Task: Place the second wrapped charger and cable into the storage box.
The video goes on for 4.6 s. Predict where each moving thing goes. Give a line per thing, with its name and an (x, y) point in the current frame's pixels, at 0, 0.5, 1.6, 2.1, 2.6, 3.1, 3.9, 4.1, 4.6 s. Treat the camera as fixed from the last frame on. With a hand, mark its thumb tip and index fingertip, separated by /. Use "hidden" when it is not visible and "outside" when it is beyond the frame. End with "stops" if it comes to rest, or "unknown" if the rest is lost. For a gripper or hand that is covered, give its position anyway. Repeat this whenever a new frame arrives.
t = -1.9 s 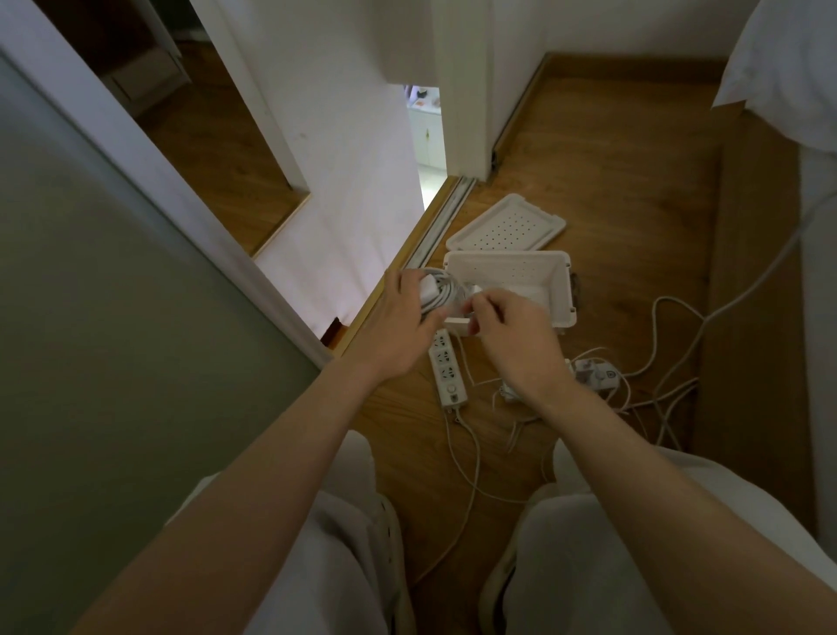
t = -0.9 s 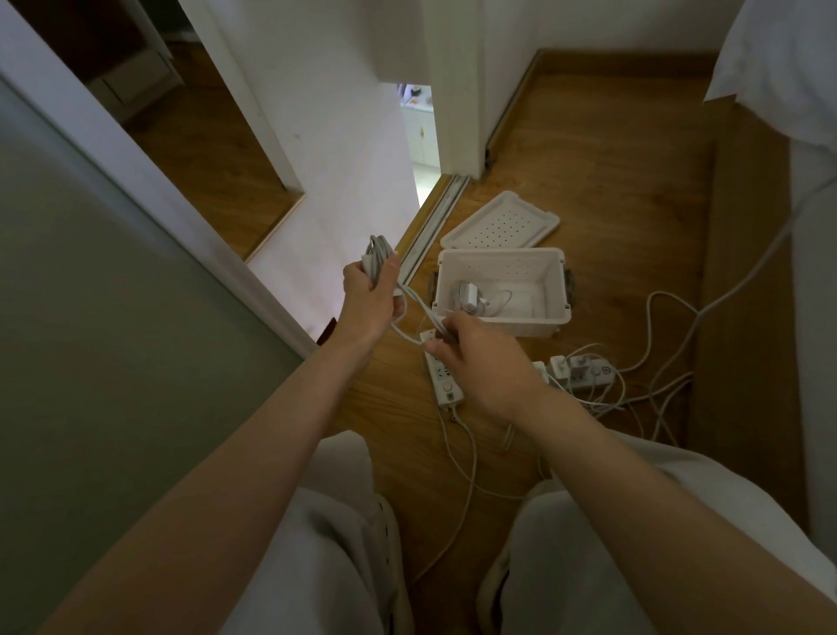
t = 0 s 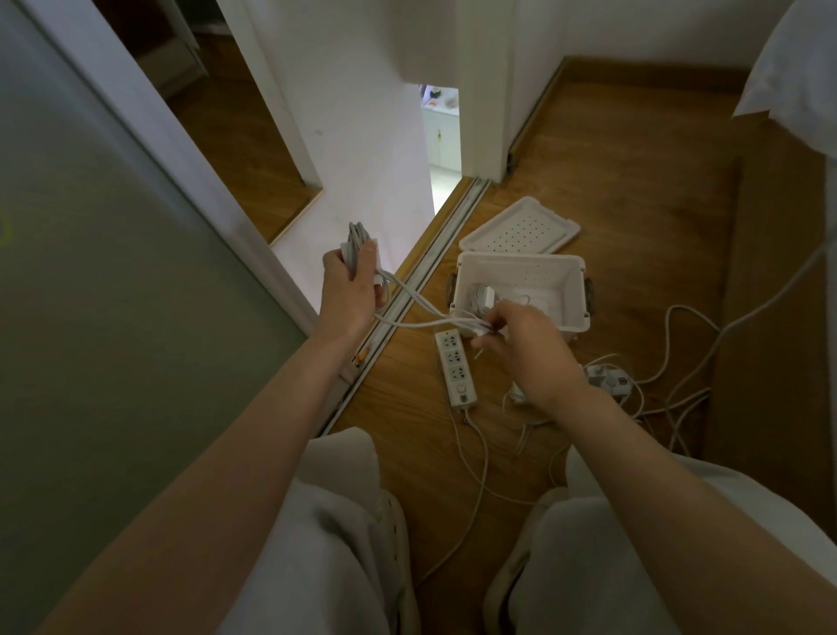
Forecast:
small white charger with cable: (358, 255) (346, 256) (374, 272) (429, 277) (346, 260) (432, 270) (441, 297) (454, 301) (455, 303)
left hand: (366, 235)/(363, 249) (357, 236)/(351, 247) (388, 254)/(380, 265) (439, 274)/(428, 272) (358, 246)/(350, 255) (433, 264)/(434, 261) (422, 249)/(463, 272) (439, 249)/(475, 273) (482, 278)/(484, 285)
right hand: (471, 334)/(477, 326) (448, 341)/(451, 308) (446, 374)/(439, 318) (455, 317)/(441, 328) (503, 334)/(496, 346) (434, 331)/(457, 309) (450, 342)/(436, 325) (471, 329)/(469, 321) (477, 318)/(466, 305)

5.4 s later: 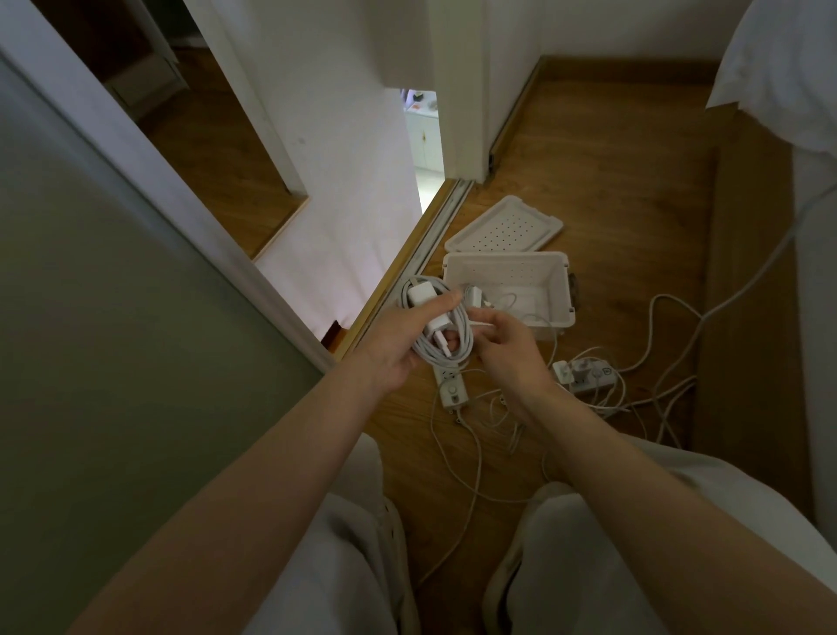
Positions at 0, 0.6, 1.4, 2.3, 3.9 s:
small white charger with cable: (435, 318) (423, 330) (431, 317) (447, 296) (485, 292)
left hand: (464, 297)/(460, 305) (452, 304)/(438, 313) (445, 272)/(444, 292) (456, 277)/(465, 281) (510, 306)/(501, 250)
right hand: (460, 330)/(451, 319) (459, 326)/(457, 309) (453, 335)/(441, 315) (508, 266)/(501, 265) (499, 316)/(489, 324)

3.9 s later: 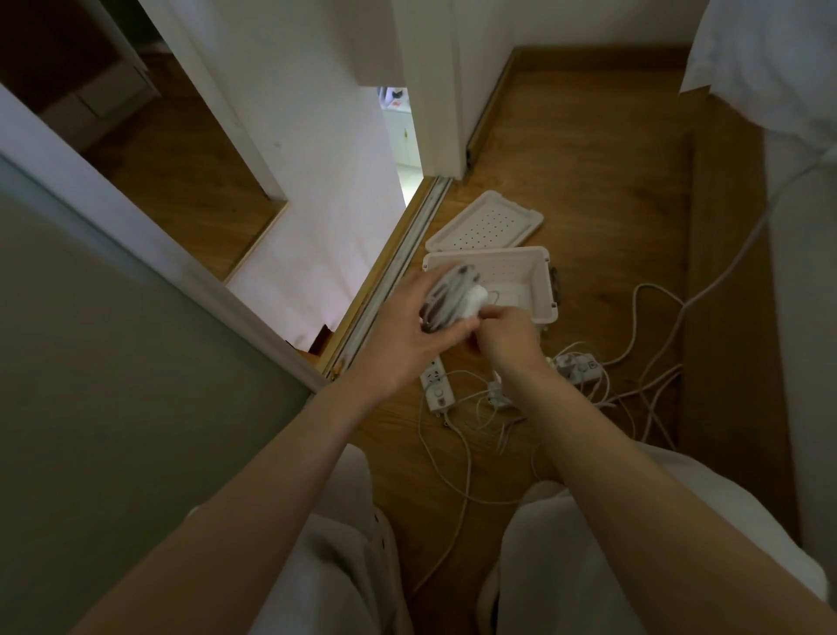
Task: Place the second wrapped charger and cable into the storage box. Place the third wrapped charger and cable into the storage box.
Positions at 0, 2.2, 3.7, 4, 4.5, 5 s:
small white charger with cable: (452, 299) (482, 295) (461, 288) stops
left hand: (476, 314)/(464, 255) (428, 342)/(440, 325) (426, 353)/(432, 343) (444, 405)/(443, 371) (429, 402)/(437, 375) (507, 407)/(500, 381)
right hand: (470, 321)/(459, 332) (490, 301)/(492, 301) (443, 344)/(442, 341) (468, 384)/(466, 360) (493, 384)/(495, 366) (491, 378)/(496, 385)

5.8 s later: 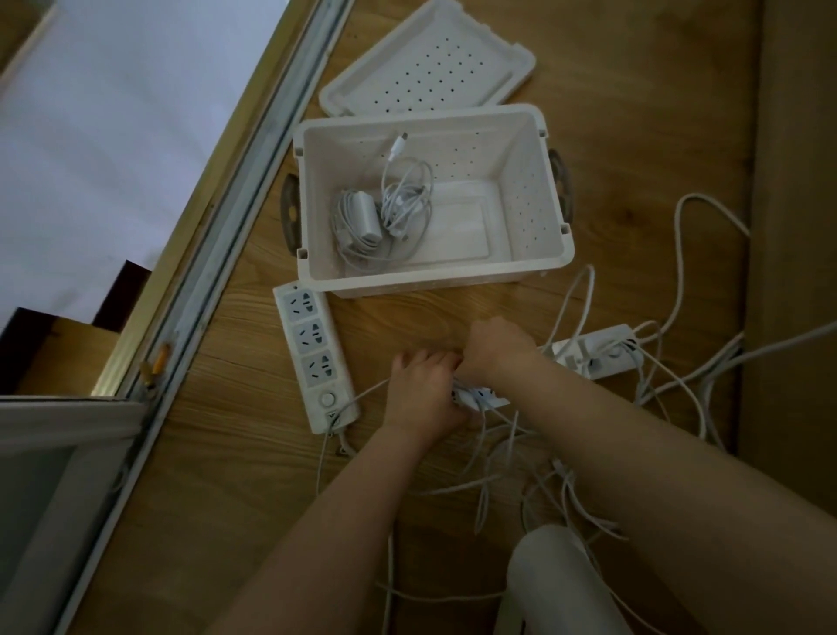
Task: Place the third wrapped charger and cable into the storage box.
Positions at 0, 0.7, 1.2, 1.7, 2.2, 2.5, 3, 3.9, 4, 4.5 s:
large square white charger with cable: hidden (508, 306) (405, 129) hidden hidden hidden hidden hidden hidden hidden
left hand: (478, 406)/(465, 359) (469, 371)/(466, 351) (400, 122)/(475, 158) unknown
right hand: (462, 361)/(475, 368) (487, 276)/(517, 307) (447, 179)/(425, 194) unknown

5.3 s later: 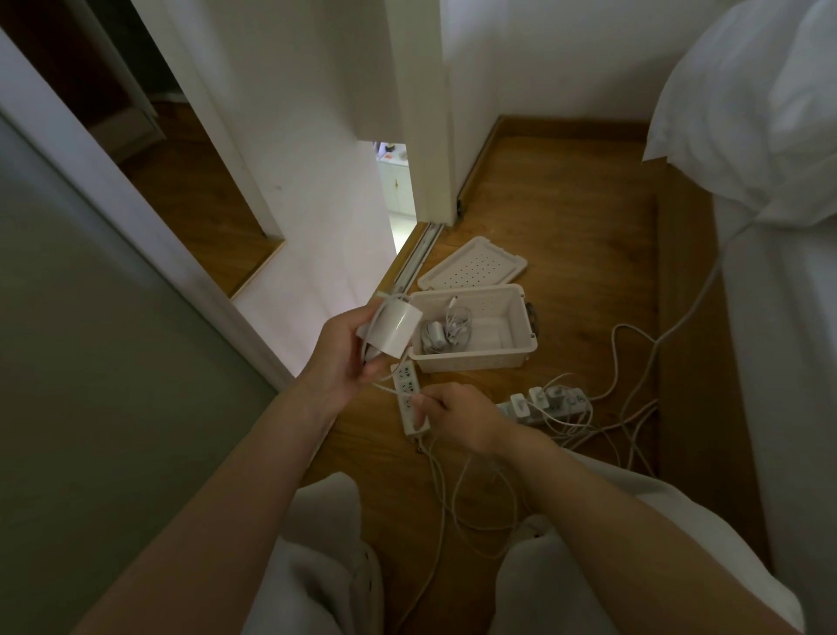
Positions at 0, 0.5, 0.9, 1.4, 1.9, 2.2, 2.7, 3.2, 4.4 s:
large square white charger with cable: (392, 327) (397, 371) (391, 353) (392, 324) (398, 333) (379, 372) (386, 354) (399, 324) (406, 371)
left hand: (382, 296)/(412, 308) (408, 347)/(404, 360) (399, 339)/(388, 332) (378, 302)/(391, 312) (388, 299)/(418, 315) (393, 346)/(400, 354) (397, 340)/(391, 329) (387, 300)/(388, 308) (424, 337)/(430, 353)
right hand: (409, 392)/(417, 425) (435, 355)/(449, 374) (427, 357)/(422, 371) (389, 399)/(376, 389) (421, 400)/(418, 411) (449, 366)/(458, 385) (423, 355)/(422, 365) (409, 399)/(380, 354) (431, 369)/(444, 372)

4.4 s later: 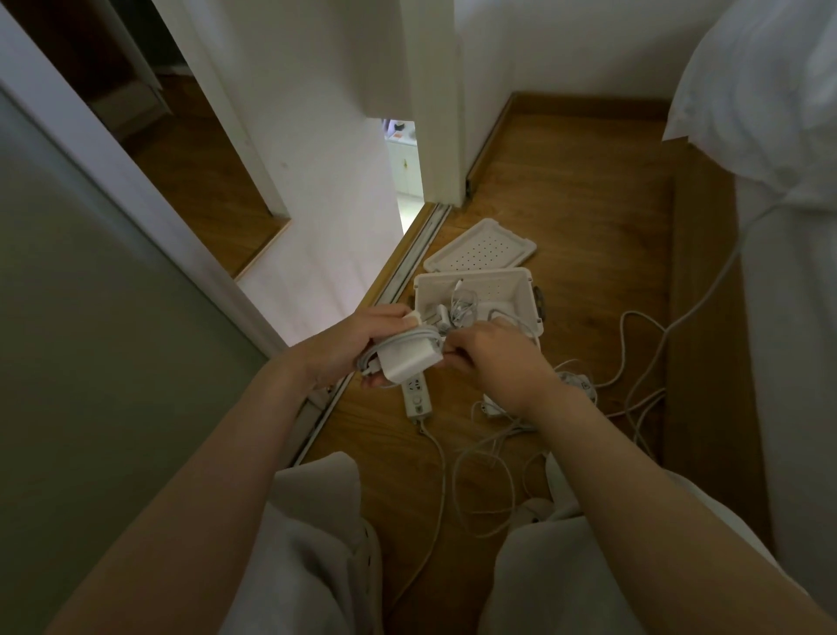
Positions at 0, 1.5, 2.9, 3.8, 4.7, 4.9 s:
large square white charger with cable: (407, 354) (377, 290) (385, 318) (400, 316) (385, 313) (375, 298)
left hand: (425, 319)/(432, 336) (362, 274)/(388, 279) (383, 299)/(376, 301) (389, 281)/(420, 298) (381, 302)/(374, 291) (373, 288)/(363, 285)
right hand: (432, 352)/(446, 355) (393, 382)/(368, 382) (402, 364)/(400, 369) (437, 363)/(441, 371) (413, 345)/(410, 346) (404, 380)/(379, 349)

